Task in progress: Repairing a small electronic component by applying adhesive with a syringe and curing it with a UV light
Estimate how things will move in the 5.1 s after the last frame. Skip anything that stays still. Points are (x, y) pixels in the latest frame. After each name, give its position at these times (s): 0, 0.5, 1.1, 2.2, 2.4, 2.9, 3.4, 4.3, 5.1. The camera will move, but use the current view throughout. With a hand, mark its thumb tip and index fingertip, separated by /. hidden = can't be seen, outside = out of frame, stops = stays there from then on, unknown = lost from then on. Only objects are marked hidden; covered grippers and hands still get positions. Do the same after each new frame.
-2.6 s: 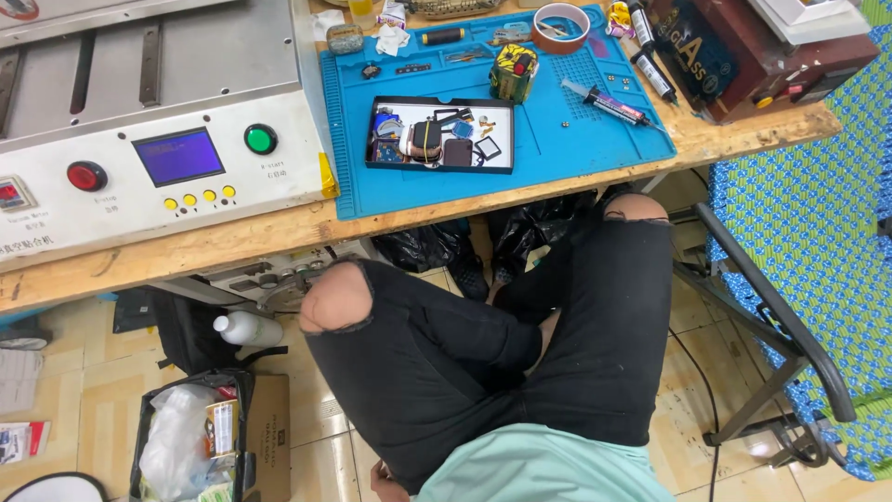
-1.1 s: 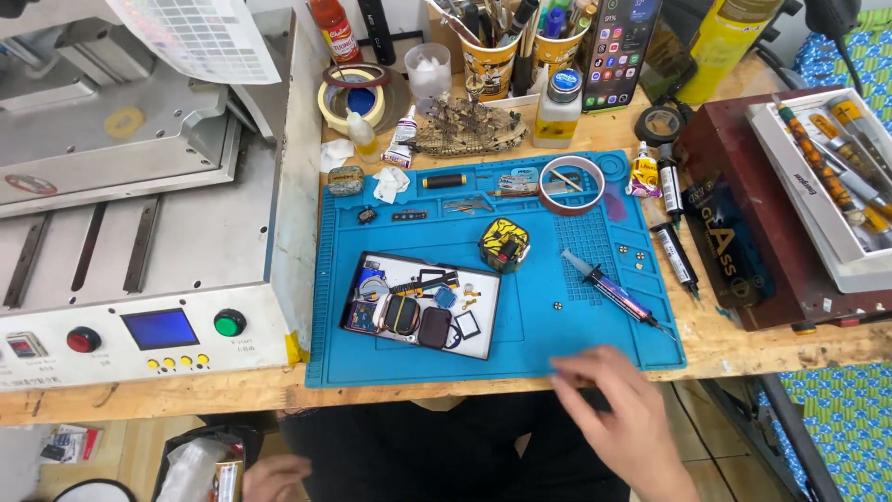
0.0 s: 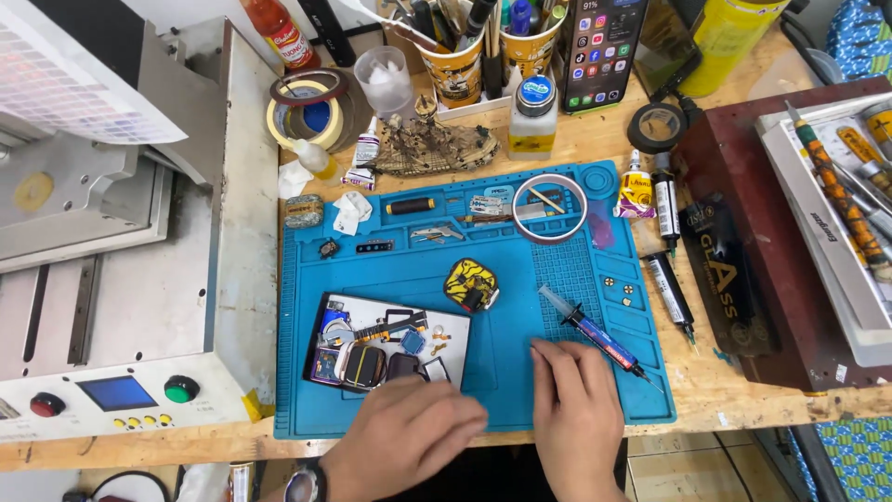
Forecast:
black adhesive syringe with white label: (599, 336) (599, 336) (599, 336) (720, 309) (634, 265) (610, 335) (533, 302) (407, 293) (422, 323)
tiny round gold component: hidden (470, 341) (442, 367) (399, 388) (397, 383) (399, 386) (395, 351) hidden (402, 342)
left hand: (481, 427)/(475, 419) (424, 398)/(420, 358) (393, 398)/(393, 378) (332, 422)/(336, 399) (322, 423)/(327, 394) (318, 409)/(315, 384) (326, 391)/(328, 365) (350, 341)/(350, 327) (336, 392)/(311, 345)
right hand: (536, 357)/(534, 344) (465, 371)/(460, 362) (438, 377)/(439, 344) (667, 339)/(677, 284) (555, 314)/(560, 283) (536, 366)/(609, 312) (443, 315)/(542, 206) (340, 331)/(339, 240) (336, 352)/(350, 250)

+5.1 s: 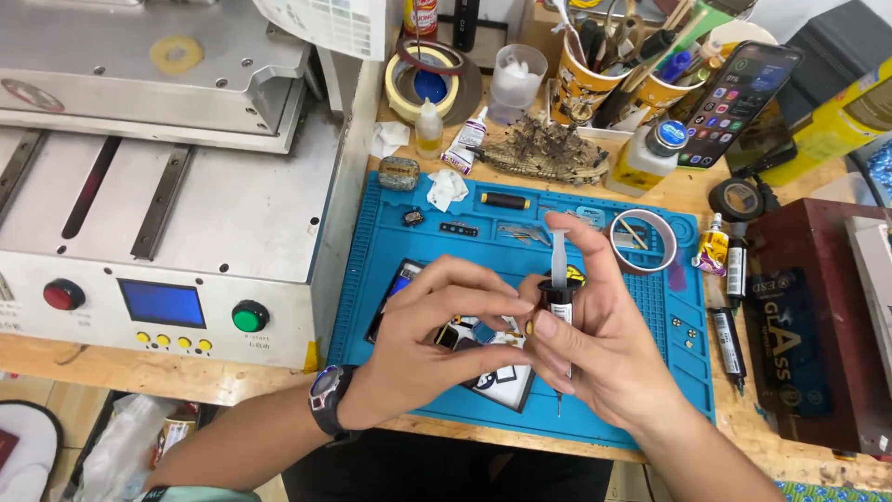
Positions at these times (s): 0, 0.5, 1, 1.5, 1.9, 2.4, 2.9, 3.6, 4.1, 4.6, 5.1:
black adhesive syringe with white label: (560, 314) (537, 309) (673, 283) (647, 391) (693, 367) (681, 367) (662, 372) (677, 392) (682, 399) (677, 400) (670, 393)
tiny round gold component: (530, 328) (514, 328) (498, 324) (504, 362) (490, 344) (495, 350) (502, 360) stops
left hand: (523, 357)/(519, 304) (511, 339)/(506, 314) (497, 343)/(497, 316) (504, 371)/(512, 346) (490, 358)/(496, 334) (493, 359)/(499, 336) (494, 372)/(500, 343) stops
right hand: (536, 317)/(547, 223) (520, 320)/(542, 226) (787, 279)/(710, 189) (849, 427)/(767, 447) (697, 384)/(757, 340) (694, 379)/(811, 367) (645, 392)/(797, 389) (659, 407)/(796, 425) (660, 417)/(794, 436) (665, 416)/(808, 437) (670, 421)/(746, 413)

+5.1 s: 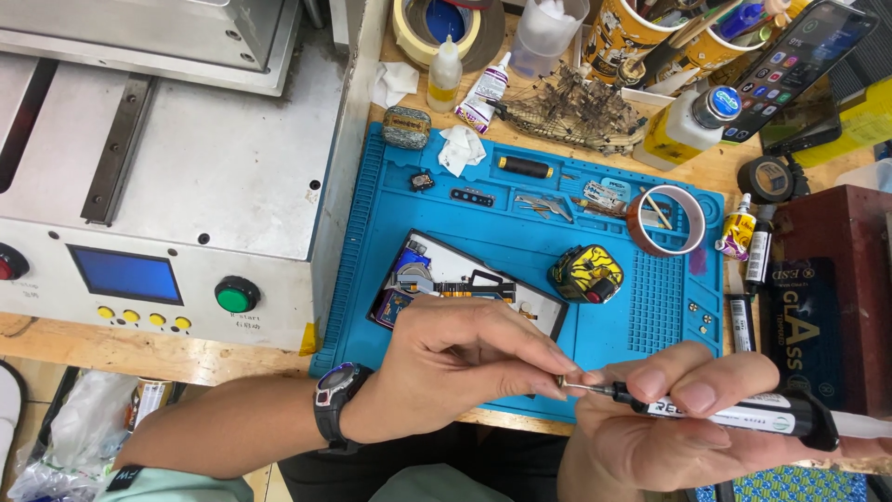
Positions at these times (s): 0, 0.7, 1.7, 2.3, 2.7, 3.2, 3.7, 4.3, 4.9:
right hand: (723, 436)/(815, 436) (732, 429)/(785, 417) (739, 430)/(803, 410) (773, 435)/(704, 396) (772, 443)/(712, 400) (770, 434)/(703, 396) (766, 426)/(705, 394) (748, 428)/(818, 416) (748, 426)/(818, 419)

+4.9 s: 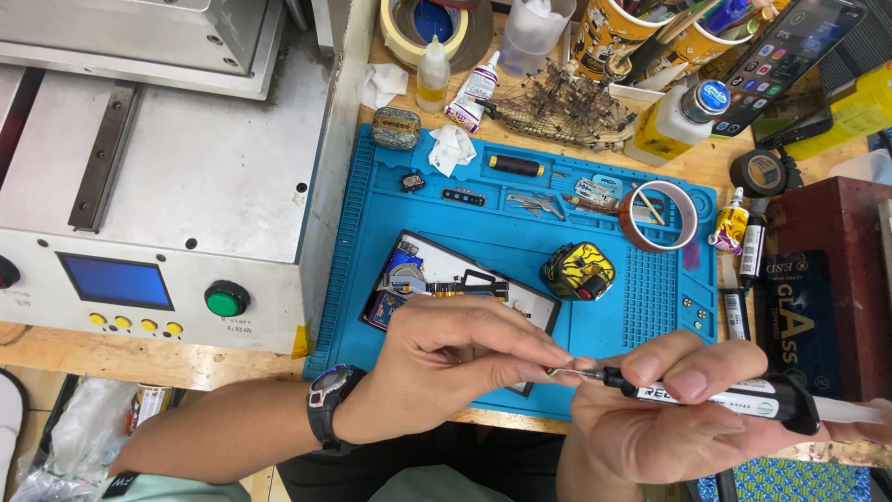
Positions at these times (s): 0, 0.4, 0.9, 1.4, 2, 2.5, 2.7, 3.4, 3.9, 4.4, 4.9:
black adhesive syringe with white label: (716, 395) (714, 394) (713, 395) (713, 399) (708, 400) (706, 400) (706, 400) (699, 398) (697, 400) stops
tiny round gold component: (551, 371) (549, 370) (549, 367) (549, 367) (548, 364) (547, 359) (547, 356) (542, 347) stops
left hand: (548, 377)/(557, 358) (544, 376)/(556, 356) (543, 375)/(554, 355) (541, 372)/(551, 352) (541, 367)/(551, 351) (544, 368)/(556, 344) (544, 365)/(559, 345) (541, 357)/(553, 340) stops
right hand: (738, 420)/(806, 411) (748, 423)/(719, 390) (739, 423)/(737, 392) (725, 424)/(777, 402) (722, 430)/(812, 416) (721, 429)/(795, 418) (721, 432)/(810, 419) (712, 430)/(816, 423) (705, 430)/(824, 427) (701, 434)/(842, 441) (701, 432)/(843, 445)

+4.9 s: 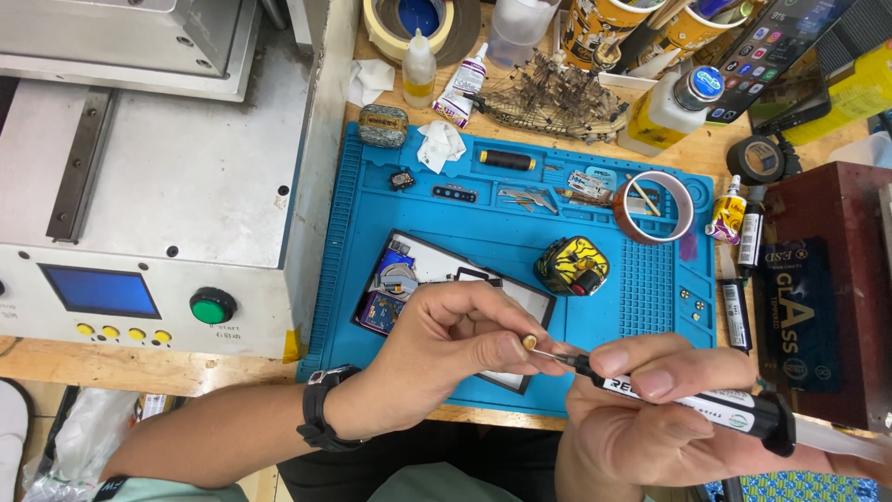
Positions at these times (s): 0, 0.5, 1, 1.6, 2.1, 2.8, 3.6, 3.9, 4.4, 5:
black adhesive syringe with white label: (690, 399) (691, 399) (694, 398) (698, 393) (701, 393) (699, 392) (698, 393) (701, 389) stops
tiny round gold component: (530, 342) (529, 342) (531, 345) (532, 351) (534, 354) stops
left hand: (526, 352)/(537, 338) (530, 353)/(536, 339) (529, 356)/(538, 340) (531, 365)/(541, 343) (531, 369)/(539, 344) stops
right hand: (697, 429)/(843, 439) (698, 428)/(849, 446) (703, 429)/(819, 423) (711, 427)/(822, 417) (719, 422)/(803, 405) (722, 419)/(800, 408) (717, 419)/(805, 410) (719, 417)/(822, 411) (726, 417)/(825, 409) (721, 411)/(779, 377)

